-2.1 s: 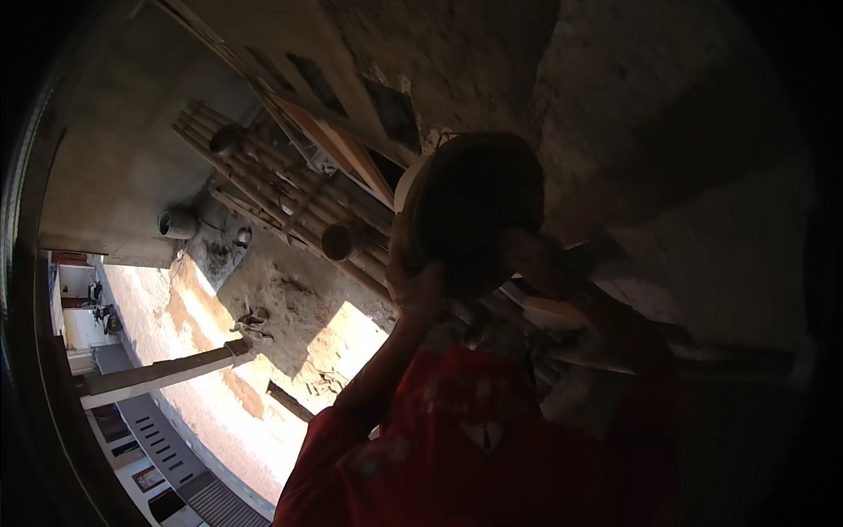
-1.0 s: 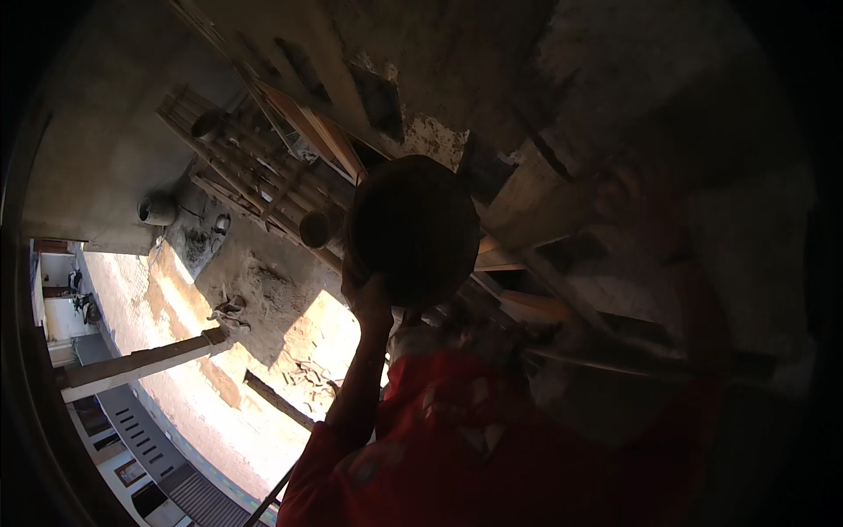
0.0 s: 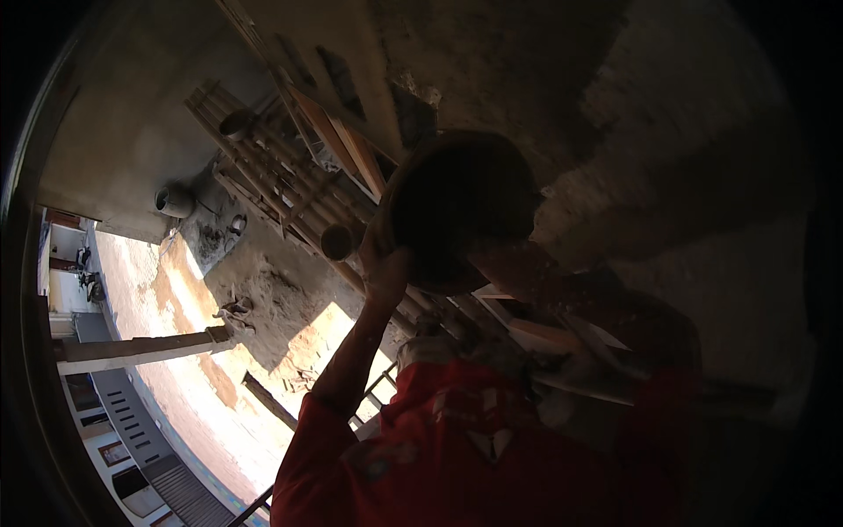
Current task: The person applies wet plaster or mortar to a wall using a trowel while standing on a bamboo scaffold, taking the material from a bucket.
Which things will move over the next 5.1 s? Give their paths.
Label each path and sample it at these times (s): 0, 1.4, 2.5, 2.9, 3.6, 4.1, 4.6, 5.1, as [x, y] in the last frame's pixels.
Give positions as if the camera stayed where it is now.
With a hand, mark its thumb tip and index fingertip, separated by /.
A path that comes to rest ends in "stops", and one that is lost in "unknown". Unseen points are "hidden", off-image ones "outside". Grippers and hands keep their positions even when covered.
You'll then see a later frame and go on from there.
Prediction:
mortar-stained bucket with wire handle: [457, 211] [475, 223] [476, 195] [463, 200] [478, 216] [464, 221] [420, 251] [467, 239]
metal plastering trowel: [450, 240] [488, 213] hidden hidden [483, 232] [492, 226] [635, 157] [498, 285]
left hand: [409, 251]/[394, 208] [437, 252]/[426, 206] [455, 250]/[442, 208] [438, 249]/[430, 206] [441, 263]/[423, 212] [423, 265]/[396, 230] [389, 295]/[362, 267] [432, 287]/[407, 254]
right hand: [485, 273]/[477, 251] [514, 243]/[510, 223] [524, 270]/[527, 247] [516, 216]/[515, 199] [496, 263]/[496, 249] [540, 272]/[546, 250] [642, 227]/[637, 190] [533, 302]/[524, 301]

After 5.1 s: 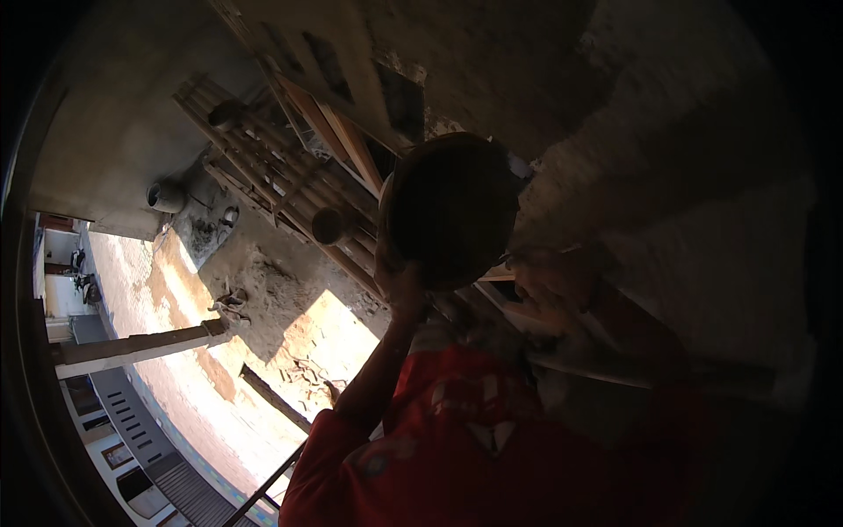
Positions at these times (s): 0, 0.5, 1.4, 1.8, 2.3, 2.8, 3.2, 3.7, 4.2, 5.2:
mortar-stained bucket with wire handle: [449, 211] [441, 180] [442, 171] [437, 168] [432, 153] [440, 141] [430, 149] [390, 201] [406, 226] [434, 190]
metal plastering trowel: [482, 254] [437, 188] [446, 169] hidden hidden hidden [431, 189] [469, 189] [708, 105] [458, 224]
left hand: [417, 260]/[390, 228] [418, 244]/[395, 221] [397, 212]/[378, 168] [400, 208]/[381, 165] [408, 209]/[388, 164] [407, 205]/[393, 158] [393, 208]/[366, 168] [366, 243]/[338, 219] [373, 266]/[349, 235] [393, 239]/[370, 196]
right hand: [519, 270]/[510, 270] [422, 212]/[422, 204] [483, 196]/[466, 173] [492, 192]/[481, 165] [487, 173]/[477, 141] [495, 182]/[489, 175] [453, 219]/[447, 195] [551, 236]/[553, 203] [740, 149]/[733, 132] [492, 253]/[482, 236]

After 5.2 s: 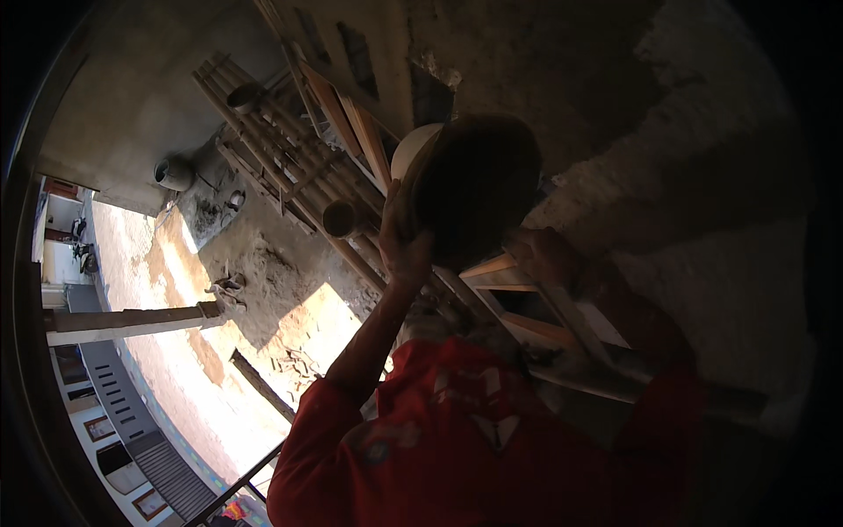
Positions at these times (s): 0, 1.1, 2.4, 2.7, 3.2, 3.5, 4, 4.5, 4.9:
mortar-stained bucket with wire handle: [468, 188] [360, 205] [333, 335] [344, 351] [346, 370] [329, 366] [300, 322] [257, 271] [256, 263]
metal plastering trowel: [485, 224] [549, 129] [470, 259] [471, 255] [451, 232] [453, 220] hidden hidden hidden
left hand: [424, 232]/[406, 188] [344, 243]/[329, 224] [353, 363]/[346, 362] [351, 372]/[357, 382] [368, 391]/[360, 394] [353, 386]/[342, 387] [317, 340]/[311, 344] [275, 286]/[268, 291] [267, 275]/[263, 283]
right hand: [515, 255]/[505, 237] [592, 135]/[593, 124] [481, 244]/[489, 239] [478, 240]/[481, 237] [461, 231]/[469, 222] [475, 230]/[479, 222] [495, 248]/[496, 244] [478, 215]/[476, 212] [429, 149]/[427, 148]

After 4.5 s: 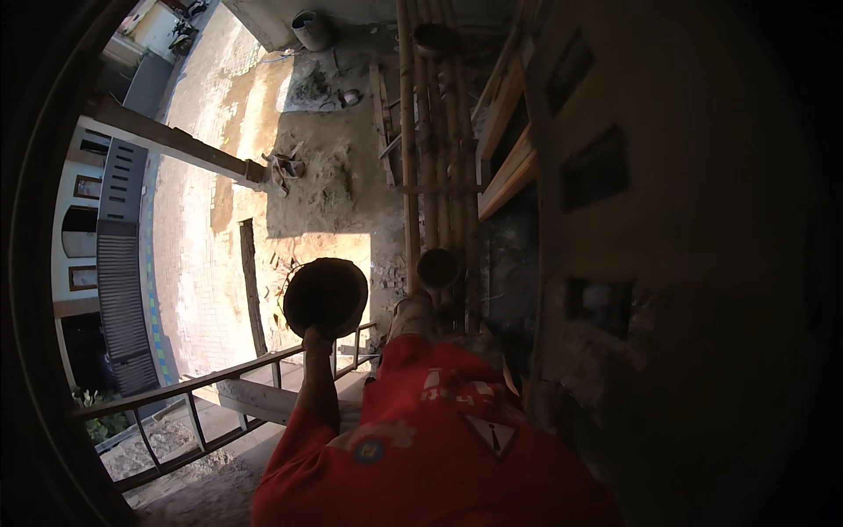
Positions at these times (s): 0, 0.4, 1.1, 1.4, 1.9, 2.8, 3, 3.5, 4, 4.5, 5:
mortar-stained bucket with wire handle: [325, 298] [329, 283] [347, 128] [345, 119] [346, 101] [334, 62] [329, 50] [305, 48] [312, 42] [322, 22] [352, 9]
metal plastering trowel: hidden hidden hidden hidden hidden [448, 17] [424, 16] [397, 32] [412, 12] [445, 1] [498, 35]
bucket filled with mortar: [436, 40] [436, 40] [436, 40] [436, 40] [436, 40] [436, 40] [436, 40] [436, 40] [434, 40] [455, 37] [486, 79]
left hand: [335, 332]/[325, 327] [334, 311]/[324, 310] [349, 151]/[336, 153] [344, 141]/[332, 139] [346, 115]/[335, 117] [328, 67]/[317, 67] [323, 52]/[315, 52] [300, 45]/[298, 43] [310, 42]/[305, 42] [328, 28]/[324, 26] [333, 17]/[333, 13]
right hand: [539, 393]/[540, 386] [561, 327]/[561, 323] [561, 249]/[564, 242] [549, 232]/[553, 224] [532, 187]/[535, 195] [461, 20]/[464, 26] [435, 20]/[437, 23] [406, 35]/[409, 39] [414, 20]/[416, 22] [440, 6]/[443, 10] [472, 37]/[478, 44]

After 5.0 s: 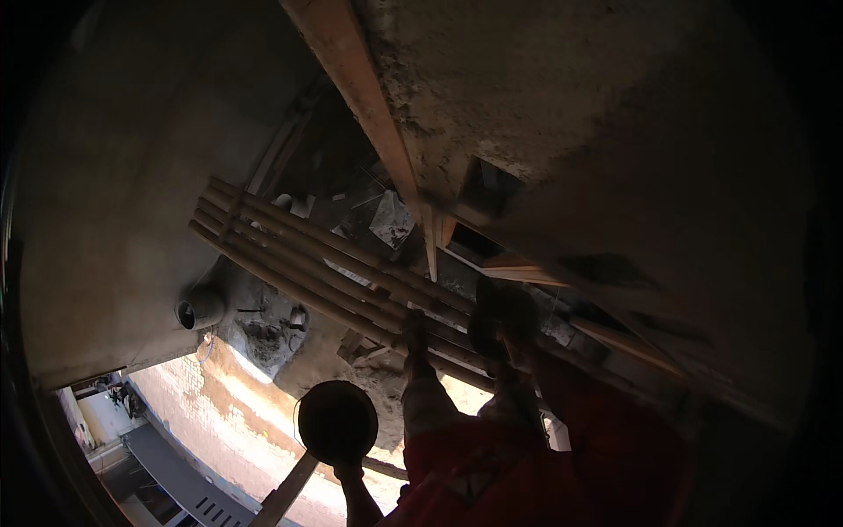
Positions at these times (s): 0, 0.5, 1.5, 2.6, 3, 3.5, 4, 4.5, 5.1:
mortar-stained bucket with wire handle: [337, 422] [352, 386] [386, 306] [576, 346] [644, 397] [710, 411] [718, 404] [701, 401] [714, 412]
metal plastering trowel: [490, 300] [586, 322] [608, 423] [493, 501] [483, 503] [491, 513] [528, 519] [525, 524] outside
bucket filled with mortar: [506, 323] [561, 349] [562, 406] [480, 452] [479, 453] [491, 460] [524, 469] [521, 474] [537, 484]
left hand: [358, 456]/[341, 448] [368, 427]/[348, 421] [365, 324]/[361, 320] [558, 320]/[566, 310] [653, 368]/[660, 353] [739, 373]/[740, 370] [746, 376]/[745, 370] [722, 370]/[718, 363] [730, 385]/[730, 380]
right hand: [497, 348]/[501, 341] [572, 364]/[576, 359] [571, 411]/[579, 411] [490, 483]/[484, 480] [479, 474]/[476, 480] [497, 483]/[492, 488] [532, 490]/[526, 498] [530, 495]/[526, 505] [544, 502]/[539, 510]

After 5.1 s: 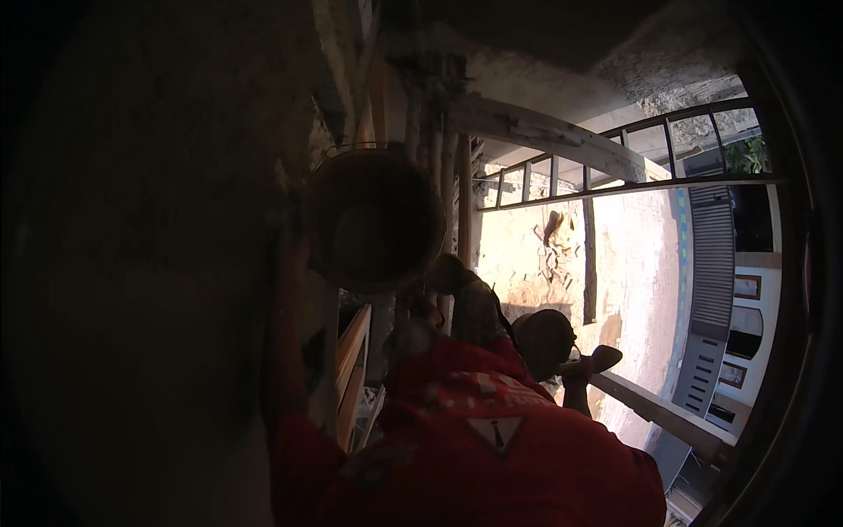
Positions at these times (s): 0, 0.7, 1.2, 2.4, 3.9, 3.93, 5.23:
mortar-stained bucket with wire handle: [373, 220] [383, 144] [399, 98] [400, 52] [410, 66] [411, 71] [474, 114]
metal plastering trowel: [603, 358] [588, 308] [596, 244] [589, 121] [521, 3] [517, 4] outside
bucket filled with mortar: [541, 341] [530, 300] [535, 230] [539, 119] [506, 24] [503, 25] [486, 14]
left hand: [308, 235]/[304, 220] [330, 152]/[324, 150] [360, 106]/[353, 108] [377, 58]/[374, 62] [419, 77]/[413, 82] [421, 81]/[415, 86] [500, 119]/[497, 125]
right hand: [556, 365]/[568, 360] [564, 304]/[574, 299] [563, 241]/[571, 238] [562, 124]/[571, 123] [519, 12]/[516, 16] [516, 12]/[513, 16] [491, 0]/[493, 1]

